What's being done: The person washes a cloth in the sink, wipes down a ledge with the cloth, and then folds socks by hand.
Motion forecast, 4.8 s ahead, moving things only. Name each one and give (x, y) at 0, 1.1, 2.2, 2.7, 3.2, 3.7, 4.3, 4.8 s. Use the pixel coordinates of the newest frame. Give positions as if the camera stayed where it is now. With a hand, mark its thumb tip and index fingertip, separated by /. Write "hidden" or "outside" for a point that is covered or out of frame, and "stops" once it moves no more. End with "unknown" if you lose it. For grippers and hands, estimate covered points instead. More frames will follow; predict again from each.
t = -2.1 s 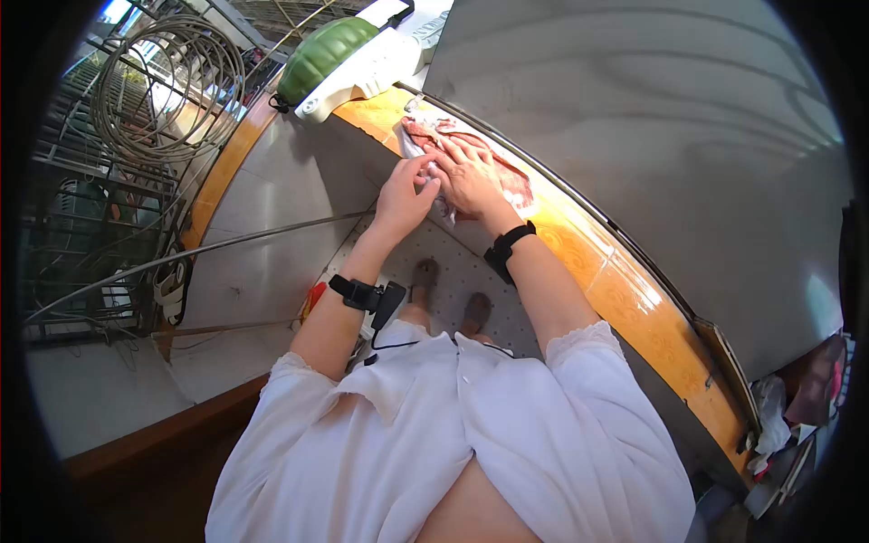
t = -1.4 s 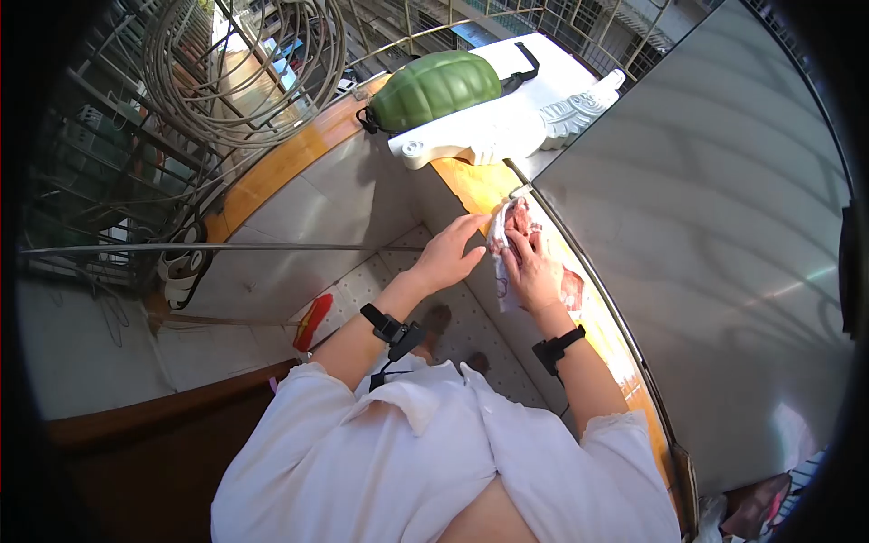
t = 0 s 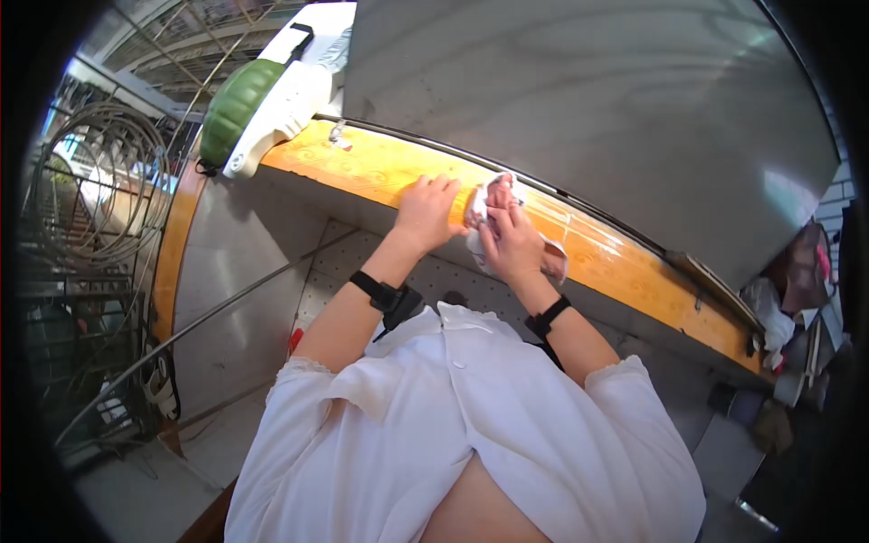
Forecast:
pink and white cloth: (505, 220) (624, 286) (716, 344) (728, 338) (704, 340) (738, 338) stops
left hand: (464, 230)/(458, 183) (598, 319)/(628, 295) (669, 329)/(682, 319) (670, 336)/(682, 318) (680, 340)/(687, 327) (715, 367)/(721, 355) (744, 374)/(754, 358) (722, 365)/(739, 354)
right hand: (484, 227)/(493, 212) (615, 298)/(622, 291) (715, 349)/(718, 345) (727, 332)/(730, 335) (701, 345)/(704, 341) (738, 336)/(739, 337) (738, 348)/(736, 345) (761, 356)/(763, 353)

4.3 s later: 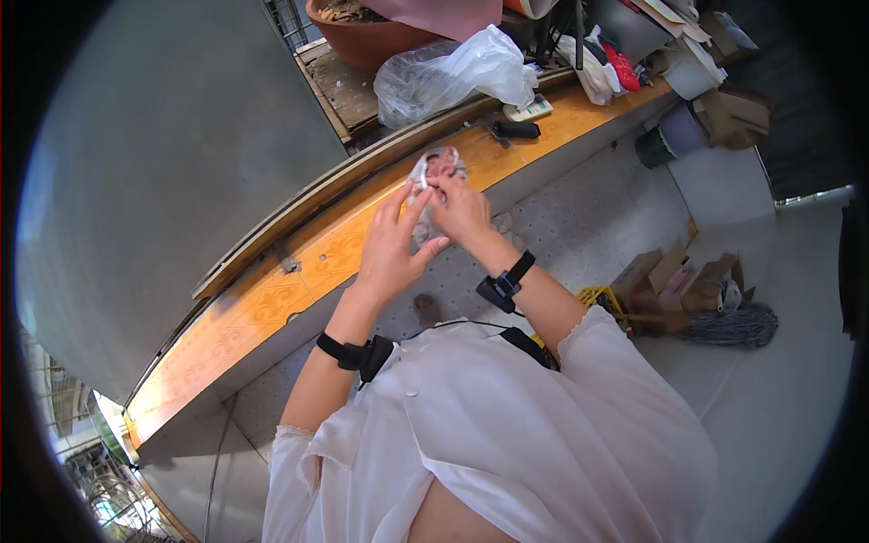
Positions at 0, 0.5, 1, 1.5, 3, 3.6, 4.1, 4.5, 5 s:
pink and white cloth: (436, 174) (396, 199) (398, 200) (393, 201) (388, 204) (387, 202) (406, 201) (529, 135) (543, 133)
white remote control: (530, 110) (530, 110) (528, 114) (535, 118) outside hidden hidden hidden hidden
small black oblong object: (516, 130) (516, 130) (516, 130) (516, 130) outside hidden hidden hidden hidden
left hand: (438, 237)/(427, 193) (423, 249)/(427, 206) (424, 249)/(429, 205) (424, 251)/(428, 205) (420, 254)/(422, 210) (417, 249)/(419, 209) (361, 268)/(361, 249) (368, 267)/(369, 239) (362, 265)/(362, 240)
right hand: (432, 193)/(435, 188) (548, 114)/(551, 106) (552, 116)/(556, 112) (552, 133)/(549, 108) (591, 18)/(613, 16) (389, 20)/(390, 34) (414, 227)/(399, 209) (531, 140)/(524, 120) (544, 122)/(545, 107)

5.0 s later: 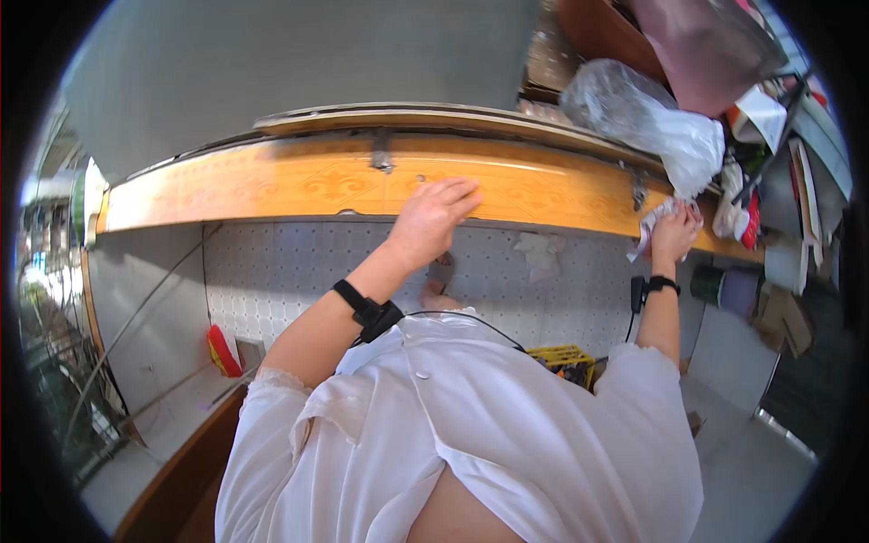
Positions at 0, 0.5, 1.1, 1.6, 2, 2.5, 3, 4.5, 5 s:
pink and white cloth: (665, 221) (372, 199) (174, 229) (134, 228) (97, 225) (108, 223) (92, 225) (104, 217) (119, 210)
left hand: (461, 218)/(479, 197) (311, 253)/(315, 231) (169, 342)/(159, 328) (125, 303)/(118, 293) (92, 269)/(87, 260) (86, 257)/(82, 248) (85, 254)/(82, 246) (92, 240)/(91, 230) (108, 230)/(106, 215)
right hand: (674, 214)/(684, 203) (371, 228)/(362, 198) (182, 243)/(169, 225) (142, 241)/(131, 226) (103, 237)/(98, 227) (114, 236)/(107, 228) (96, 236)/(91, 226) (108, 236)/(103, 223) (120, 236)/(115, 221)

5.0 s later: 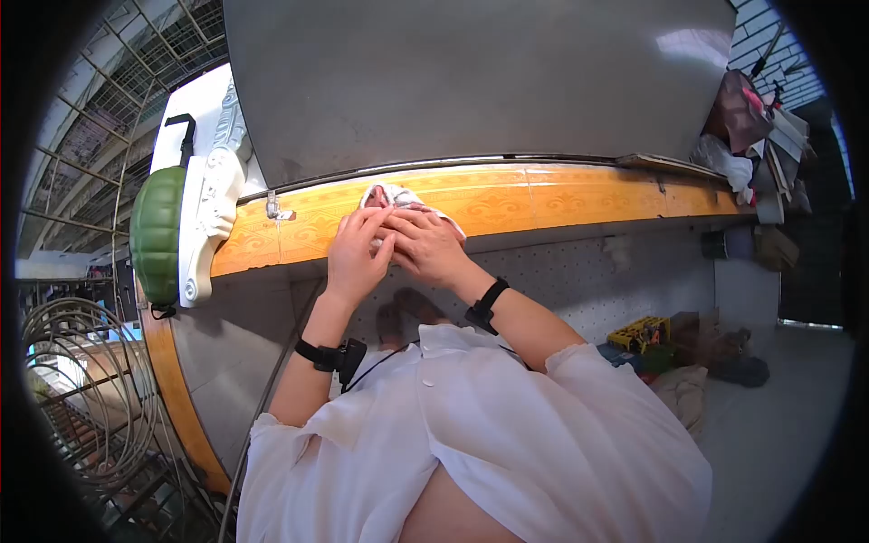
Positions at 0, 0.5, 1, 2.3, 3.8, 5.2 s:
pink and white cloth: (402, 209) (579, 209) (599, 209) (696, 227) (730, 205) (726, 202)
left hand: (393, 240)/(391, 211) (452, 270)/(463, 244) (636, 283)/(653, 265) (716, 230)/(724, 231) (737, 222)/(742, 217) (755, 224)/(756, 215)
right hand: (395, 256)/(381, 231) (575, 225)/(579, 205) (606, 242)/(611, 224) (705, 234)/(707, 225) (735, 212)/(738, 206) (761, 204)/(755, 205)

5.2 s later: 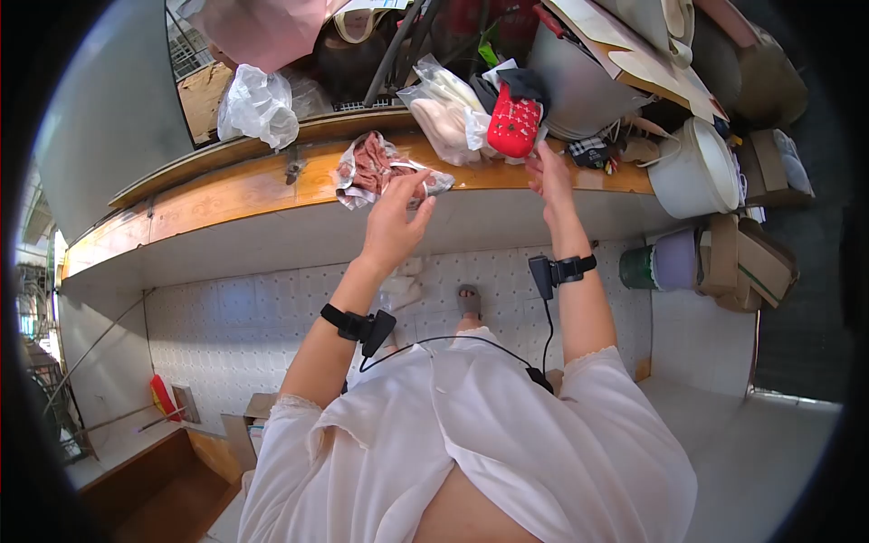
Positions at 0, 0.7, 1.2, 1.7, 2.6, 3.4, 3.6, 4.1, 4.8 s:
red patterned socks: (513, 122) (562, 139) (532, 184) (515, 188) (467, 140) (335, 217) (360, 250) (426, 317) (412, 276)
dark gray sock: (521, 83) (521, 83) (516, 124) (524, 122) (416, 72) (321, 100) (316, 151) (422, 249) (448, 209)
white sock: (502, 72) (502, 72) (561, 172) (562, 178) (532, 130) (540, 127) (540, 134) (538, 153) (538, 153)
left hand: (430, 203)/(427, 173) (530, 141)/(528, 148) (535, 162)/(533, 156) (519, 177)/(516, 167) (449, 113)/(442, 89) (286, 229)/(278, 152) (319, 272)/(297, 166) (422, 292)/(416, 259) (391, 266)/(394, 252)
right hand: (542, 142)/(534, 154) (590, 134)/(581, 132) (565, 169)/(560, 162) (560, 118)/(551, 105) (548, 149)/(540, 126) (539, 152)/(531, 141) (527, 135)/(524, 107) (443, 241)/(424, 237) (456, 232)/(454, 216)

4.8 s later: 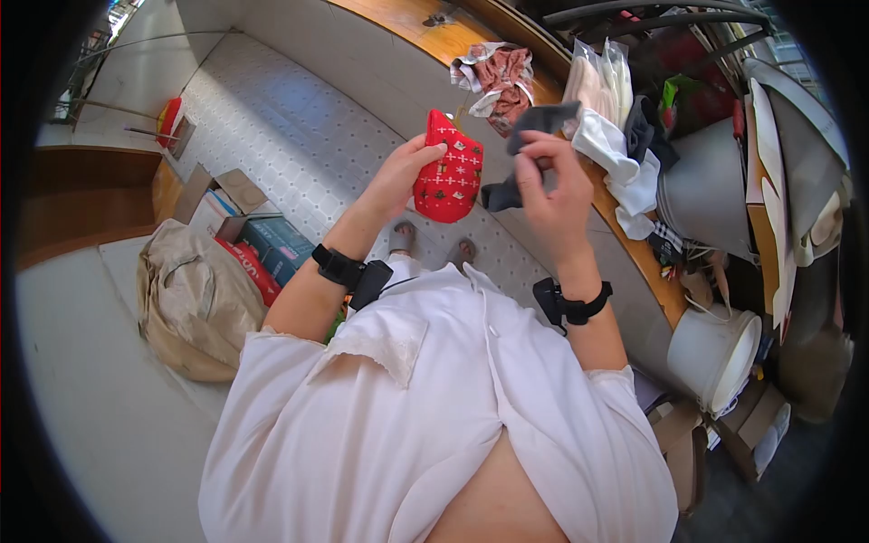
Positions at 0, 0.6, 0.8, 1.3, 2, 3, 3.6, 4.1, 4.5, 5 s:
red patterned socks: (448, 172) (442, 140) (434, 128) (370, 87) (417, 136) hidden (438, 214) (464, 222) (470, 225) (472, 225)
dark gray sock: (530, 152) (425, 152) (415, 150) (388, 143) (423, 196) (471, 200) (470, 196) (480, 169) (510, 165) (471, 188)
left hand: (442, 143)/(455, 139) (407, 126)/(412, 116) (395, 119)/(398, 111) (331, 88)/(319, 75) (384, 124)/(388, 116) (458, 171)/(475, 183) (457, 164)/(476, 174) (459, 176)/(479, 185) (468, 168)/(491, 196) (481, 177)/(485, 180)
right hand: (525, 160)/(537, 146) (470, 225)/(473, 204) (468, 229)/(473, 212) (489, 229)/(491, 219) (500, 243)/(501, 228) (506, 178)/(507, 159) (499, 188)/(502, 168) (491, 189)/(492, 165) (517, 179)/(524, 154) (608, 153)/(613, 147)

